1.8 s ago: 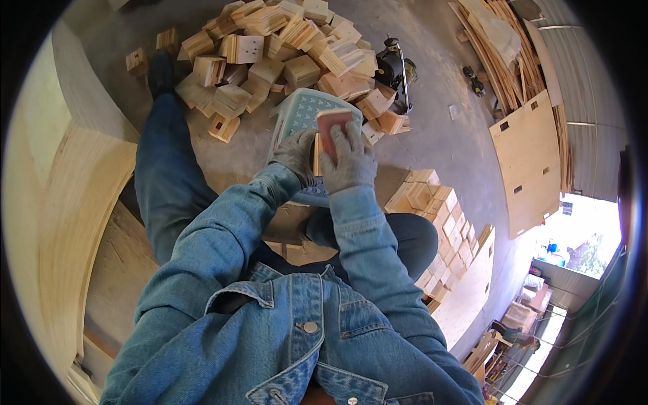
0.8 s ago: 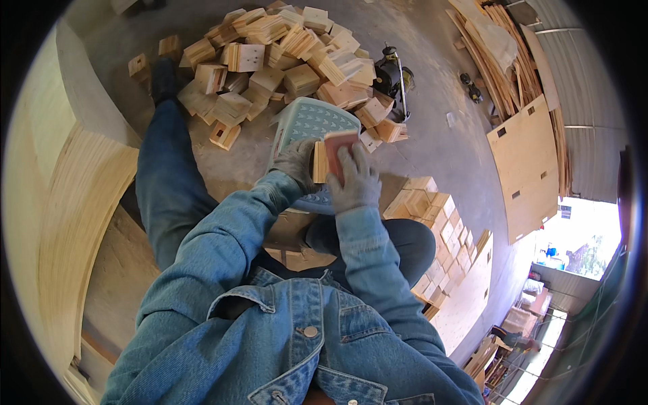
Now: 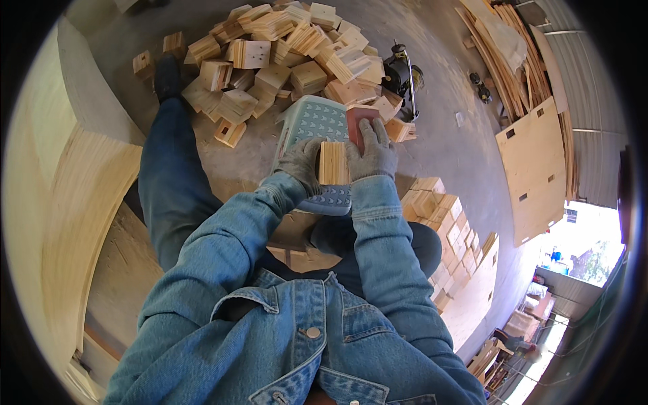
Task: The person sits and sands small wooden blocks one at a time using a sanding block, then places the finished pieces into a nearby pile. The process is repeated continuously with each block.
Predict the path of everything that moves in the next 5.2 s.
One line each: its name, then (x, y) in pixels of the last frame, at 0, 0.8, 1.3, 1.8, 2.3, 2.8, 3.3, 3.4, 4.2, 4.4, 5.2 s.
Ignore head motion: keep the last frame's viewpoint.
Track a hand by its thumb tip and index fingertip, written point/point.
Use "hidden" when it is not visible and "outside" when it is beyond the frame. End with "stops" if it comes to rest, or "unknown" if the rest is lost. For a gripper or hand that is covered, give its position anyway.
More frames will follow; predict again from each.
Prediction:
reddish sanding block: (362, 129) (360, 128) (351, 187) (356, 130) (333, 190) (340, 127) (334, 194) (333, 189) (343, 189) (344, 188) (353, 178)
right hand: (350, 146)/(363, 123) (349, 149)/(361, 123) (339, 211)/(350, 183) (343, 152)/(354, 126) (324, 217)/(332, 189) (329, 151)/(339, 125) (324, 223)/(332, 195) (325, 217)/(332, 189) (330, 212)/(340, 183) (333, 214)/(342, 187) (340, 199)/(352, 172)

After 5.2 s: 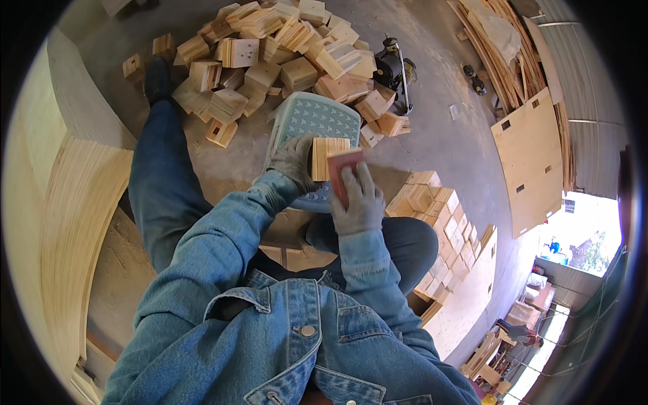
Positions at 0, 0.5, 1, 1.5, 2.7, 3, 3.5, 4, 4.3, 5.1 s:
reddish sanding block: (346, 175) (347, 140) (343, 170) (338, 141) (332, 120) (335, 188) (347, 119) (347, 196) (350, 162) (384, 163)
left hand: (323, 177)/(316, 137) (322, 177)/(315, 138) (324, 176)/(316, 137) (323, 179)/(317, 138) (323, 172)/(317, 137) (326, 177)/(317, 138) (321, 176)/(315, 137) (324, 175)/(317, 138) (323, 177)/(315, 138) (314, 181)/(303, 128)
right hand: (333, 197)/(345, 169) (336, 163)/(347, 135) (331, 193)/(342, 164) (328, 168)/(337, 139) (320, 147)/(330, 119) (324, 214)/(334, 186) (338, 141)/(347, 115) (335, 221)/(345, 193) (339, 186)/(349, 157) (379, 174)/(394, 160)

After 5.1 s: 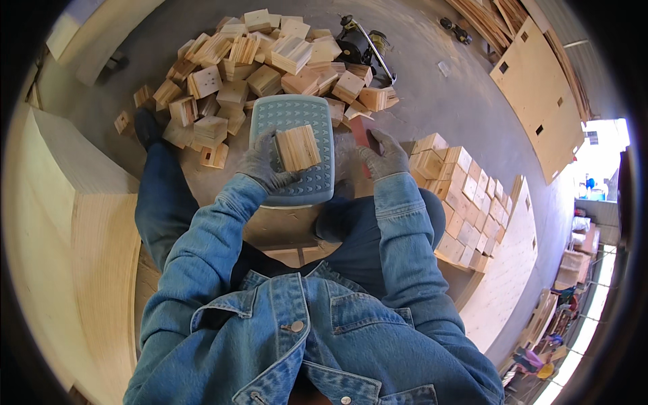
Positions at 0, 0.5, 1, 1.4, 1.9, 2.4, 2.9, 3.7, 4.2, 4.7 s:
layered plywood block: (298, 148) (301, 167) (299, 166) (293, 137) (299, 138) (304, 137) (301, 137) (301, 136) (300, 139) (303, 133)
reddish sanding block: (362, 138) (353, 133) (346, 140) (350, 141) (324, 166) (316, 100) (334, 159) (320, 154) (299, 94) (308, 167)
left hand: (296, 176)/(271, 129) (294, 181)/(278, 146) (300, 187)/(285, 149) (295, 164)/(271, 121) (303, 161)/(283, 121) (304, 160)/(286, 120) (301, 159)/(282, 120) (304, 160)/(284, 120) (305, 156)/(283, 121) (305, 153)/(286, 120)
right hand: (360, 151)/(373, 132) (348, 152)/(361, 131) (343, 160)/(355, 136) (348, 160)/(360, 136) (319, 193)/(324, 162) (315, 111)/(321, 90) (334, 160)/(340, 145) (314, 179)/(319, 150) (296, 114)/(297, 91) (303, 193)/(301, 164)

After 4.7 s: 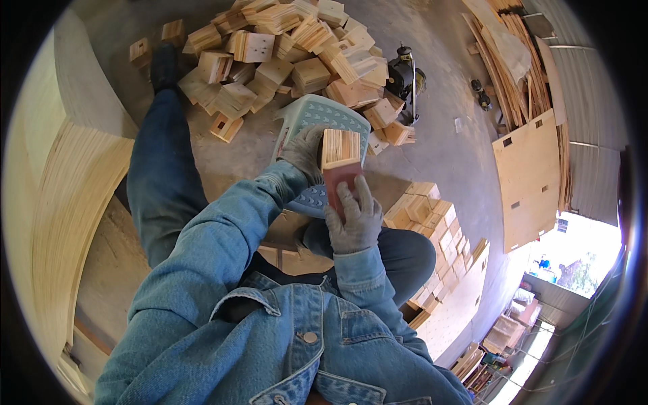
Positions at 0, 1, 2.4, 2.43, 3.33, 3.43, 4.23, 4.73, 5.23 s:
layered plywood block: (341, 148) (339, 150) (324, 153) (324, 152) (332, 152) stops
reddish sanding block: (343, 187) (338, 191) (342, 108) (343, 113) (357, 112) (356, 132) (362, 113) (362, 178) (366, 125)
right hand: (328, 209)/(339, 183) (325, 216)/(333, 192) (330, 132)/(343, 107) (331, 137)/(343, 112) (343, 135)/(356, 111) (342, 155)/(355, 131) (350, 136)/(363, 113) (347, 197)/(362, 175) (351, 145)/(367, 121)

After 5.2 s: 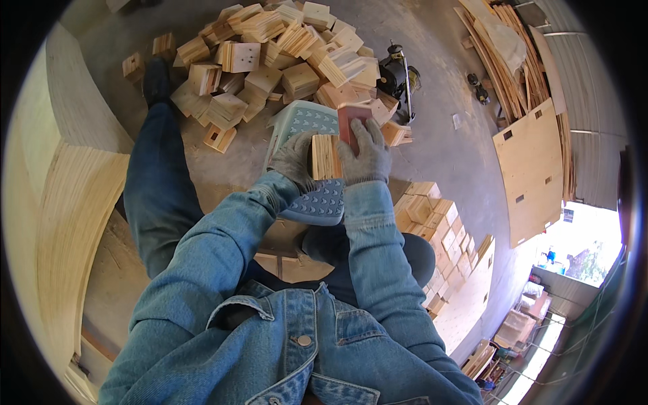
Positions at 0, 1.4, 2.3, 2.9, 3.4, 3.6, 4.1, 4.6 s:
reddish sanding block: (354, 128) (332, 185) (334, 193) (348, 164) (358, 191) (358, 194) (355, 196) (357, 190)
left hand: (323, 178)/(314, 132) (325, 171)/(319, 136) (324, 171)/(317, 136) (322, 173)/(316, 134) (318, 182)/(317, 138) (322, 197)/(315, 147) (317, 173)/(301, 138) (317, 178)/(301, 128)
right hand: (340, 149)/(355, 124) (318, 213)/(327, 187) (322, 219)/(329, 195) (334, 187)/(347, 162) (345, 208)/(362, 190) (344, 209)/(362, 190) (342, 212)/(361, 193) (338, 210)/(364, 189)

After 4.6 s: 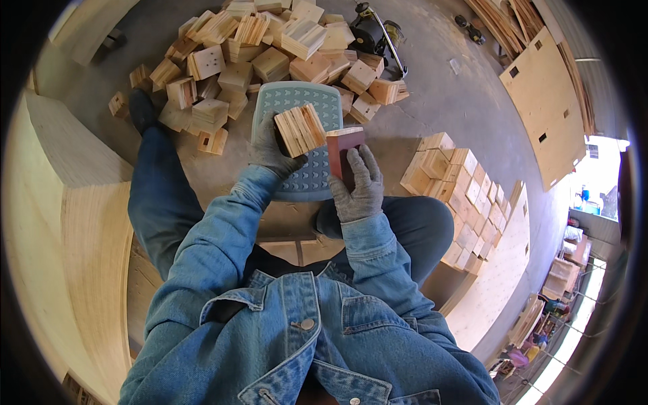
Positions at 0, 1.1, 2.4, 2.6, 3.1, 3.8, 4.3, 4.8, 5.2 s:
reddish sanding block: (346, 156) (367, 134) (310, 147) (307, 142) (318, 138) (323, 89) (336, 141) (327, 108) (332, 154)
left hand: (307, 154)/(279, 109) (314, 152)/(290, 112) stops
right hand: (333, 181)/(352, 153) (352, 160)/(364, 134) (310, 177)/(313, 147) (304, 169)/(306, 139) (312, 168)/(315, 136) (316, 113)/(323, 85) (328, 167)/(334, 138) (321, 135)/(328, 104) (324, 181)/(329, 152)

